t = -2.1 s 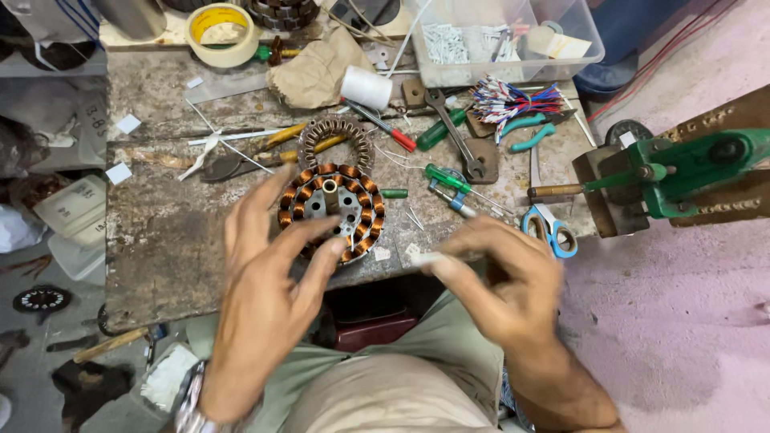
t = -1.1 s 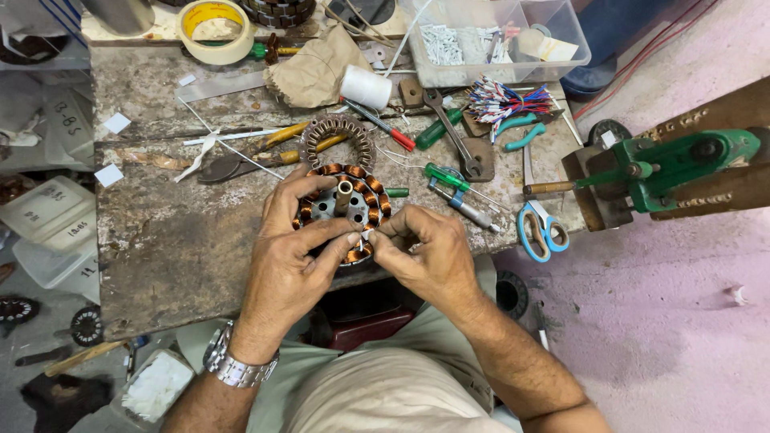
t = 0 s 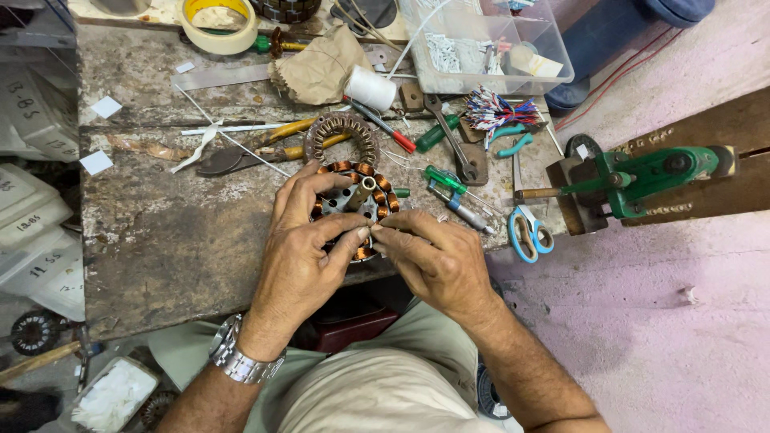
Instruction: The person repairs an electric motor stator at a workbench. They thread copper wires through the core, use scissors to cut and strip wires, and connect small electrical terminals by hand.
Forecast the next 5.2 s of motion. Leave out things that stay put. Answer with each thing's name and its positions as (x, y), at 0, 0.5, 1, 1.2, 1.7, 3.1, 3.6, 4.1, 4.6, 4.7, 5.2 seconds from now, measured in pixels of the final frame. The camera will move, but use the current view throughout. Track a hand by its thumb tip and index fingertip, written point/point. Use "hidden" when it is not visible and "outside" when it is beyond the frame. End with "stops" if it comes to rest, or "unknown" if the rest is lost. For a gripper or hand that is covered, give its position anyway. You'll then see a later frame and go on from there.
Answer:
small white insulation paper piece: (96, 162) (96, 162) (96, 162) (96, 162) hidden (385, 311) (394, 310) (635, 389) hidden hidden hidden
left hand: (364, 235)/(366, 221) (365, 236)/(364, 221) (361, 234)/(362, 220) (364, 237)/(363, 222) (131, 163)/(120, 163) (381, 331)/(378, 298) (396, 323)/(394, 306) (484, 421)/(478, 404) outside/(481, 413) (486, 429)/(474, 404) (414, 362)/(387, 336)
right hand: (382, 249)/(375, 229) (384, 256)/(380, 236) (379, 234)/(383, 222) (381, 235)/(388, 223) (400, 231)/(401, 216) (406, 319)/(399, 295) (418, 310)/(413, 296) (502, 386)/(508, 377) (563, 408)/(565, 392) (568, 402)/(570, 386) (554, 340)/(544, 325)

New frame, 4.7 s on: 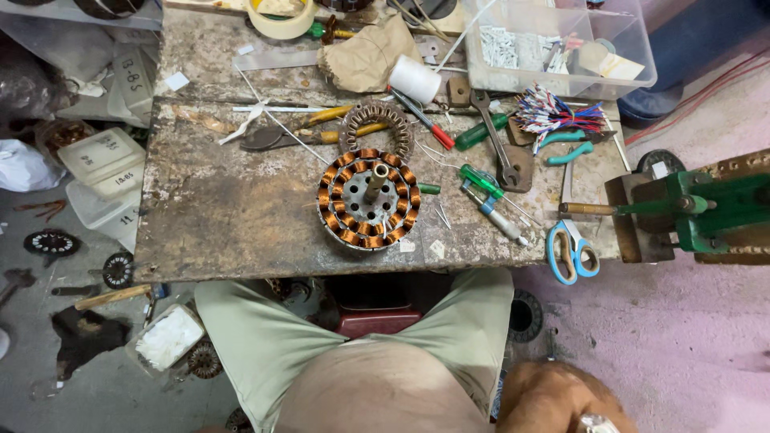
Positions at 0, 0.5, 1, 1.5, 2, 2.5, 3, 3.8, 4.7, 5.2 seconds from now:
copper-wound motor stator: (369, 200) (369, 200) (372, 194) (385, 191) (391, 190) (390, 190) (389, 189) (386, 189) (382, 198) (366, 204)
small white insulation paper piece: hidden hidden (436, 226) (467, 207) (451, 221) (432, 218) hidden hidden hidden hidden
left hand: (451, 429)/(441, 400) (395, 347)/(370, 316) (369, 253)/(320, 190) (396, 237)/(415, 222) (401, 216)/(397, 211) (398, 217)/(400, 209) (403, 217)/(398, 211) (399, 215)/(393, 212) (339, 227)/(328, 205) (330, 220)/(323, 193)
right hand: (539, 419)/(543, 403) (548, 354)/(540, 337) (444, 231)/(433, 223) (472, 214)/(467, 208) (458, 228)/(462, 222) (435, 226)/(447, 223) (425, 224)/(439, 222) (432, 238)/(424, 217) (433, 223)/(435, 197) (424, 230)/(425, 216)

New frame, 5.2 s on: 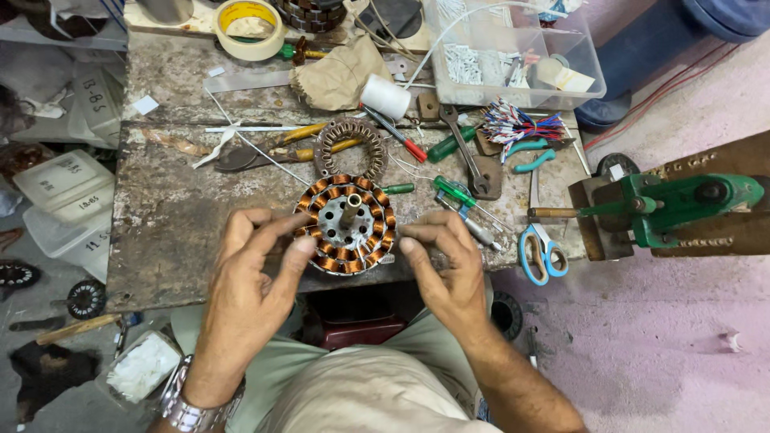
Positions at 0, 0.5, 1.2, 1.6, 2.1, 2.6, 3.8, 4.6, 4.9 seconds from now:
blue-handled scissors: (537, 231) (537, 231) (537, 231) (537, 231) (537, 231) (537, 231) (537, 231) (549, 224) (546, 249)
short thin white wire sleeve: hidden hidden hidden hidden hidden (423, 225) hidden (468, 278) (487, 274)
left hand: (312, 243)/(303, 216) (340, 241)/(332, 229) (348, 242)/(340, 233) (364, 242)/(356, 226) (322, 231)/(321, 216) (322, 286)/(285, 214) (434, 326)/(440, 295) (479, 285)/(483, 267) (495, 277)/(495, 267)
right hand: (402, 247)/(403, 234) (360, 251)/(367, 240) (368, 251)/(373, 233) (353, 259)/(362, 239) (407, 207)/(416, 195) (432, 225)/(438, 220) (449, 310)/(447, 251) (545, 256)/(565, 233) (549, 286)/(564, 243)

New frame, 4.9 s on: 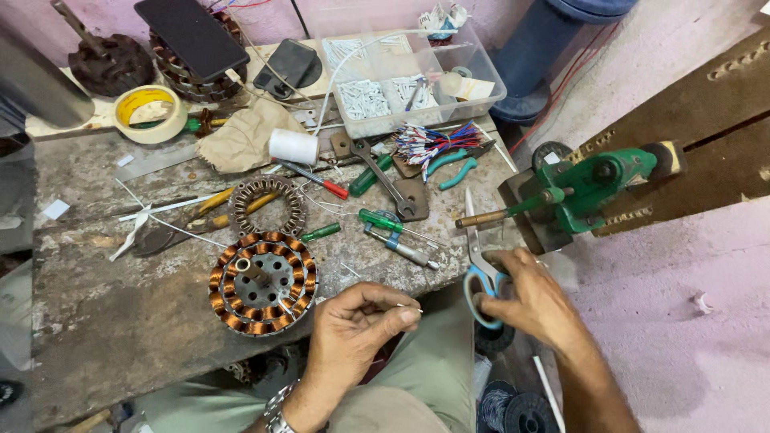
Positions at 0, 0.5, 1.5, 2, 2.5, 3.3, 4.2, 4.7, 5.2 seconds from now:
blue-handled scissors: (478, 263) (451, 333) (428, 340) (416, 333) (483, 308) (452, 264) stops
short thin white wire sleeve: (410, 308) (399, 286) (401, 287) (394, 288) (366, 349) (321, 367) hidden hidden hidden
left hand: (407, 313)/(407, 302) (397, 292)/(398, 279) (401, 294)/(399, 281) (392, 296)/(390, 284) (365, 357)/(364, 342) (302, 390)/(289, 385) (257, 352)/(234, 320) (267, 309)/(261, 300) (269, 305)/(265, 295)
right hand: (488, 300)/(493, 254) (496, 347)/(450, 343) (451, 416)/(414, 332) (415, 408)/(414, 324) (472, 347)/(483, 286) (321, 382)/(311, 362) (261, 318)/(265, 305) (276, 294)/(279, 288) (291, 288)/(283, 272)

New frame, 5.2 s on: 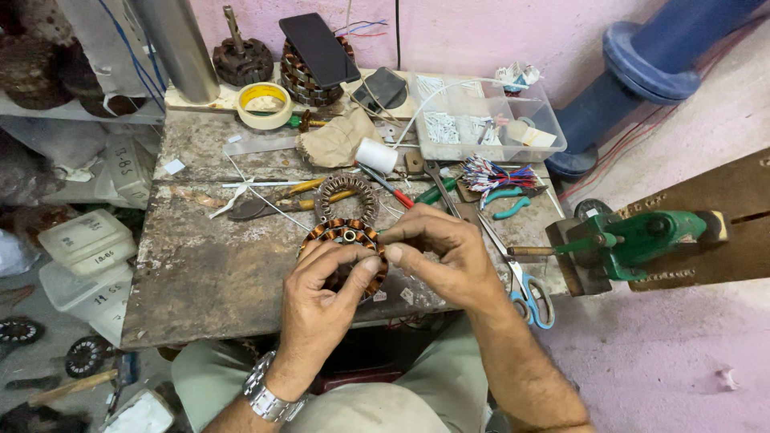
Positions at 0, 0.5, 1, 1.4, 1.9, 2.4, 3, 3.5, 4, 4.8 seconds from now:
left hand: (375, 263)/(370, 255) (372, 261)/(367, 254) (372, 263)/(368, 254) (371, 265)/(366, 255) (374, 274)/(369, 247) (364, 266)/(366, 254) (336, 264)/(335, 249) (316, 257)/(329, 240) (359, 269)/(359, 255) (369, 259)/(367, 251)
right hand: (395, 252)/(389, 238) (395, 239)/(388, 222) (387, 245)/(383, 217) (382, 250)/(380, 228) (394, 245)/(397, 213) (392, 250)/(396, 216) (365, 286)/(355, 270) (364, 267)/(366, 260) (370, 255)/(371, 249) (582, 270)/(612, 245)

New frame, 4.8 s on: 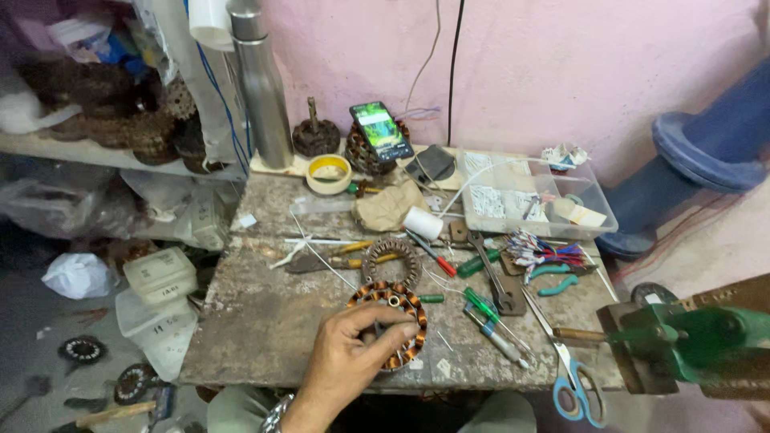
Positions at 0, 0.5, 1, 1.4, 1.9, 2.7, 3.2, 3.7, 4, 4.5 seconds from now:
left hand: (406, 331)/(404, 322) (406, 328)/(403, 318) (404, 325)/(401, 317) (403, 326)/(400, 317) (402, 327)/(399, 318) (376, 339)/(381, 324) (394, 338)/(391, 327) stops
right hand: (625, 362)/(654, 338) (458, 324)/(463, 308) (424, 310)/(432, 283) (423, 311)/(432, 278) (419, 314)/(428, 278) (400, 336)/(414, 282) (396, 352)/(398, 290) (395, 356)/(397, 283) stops

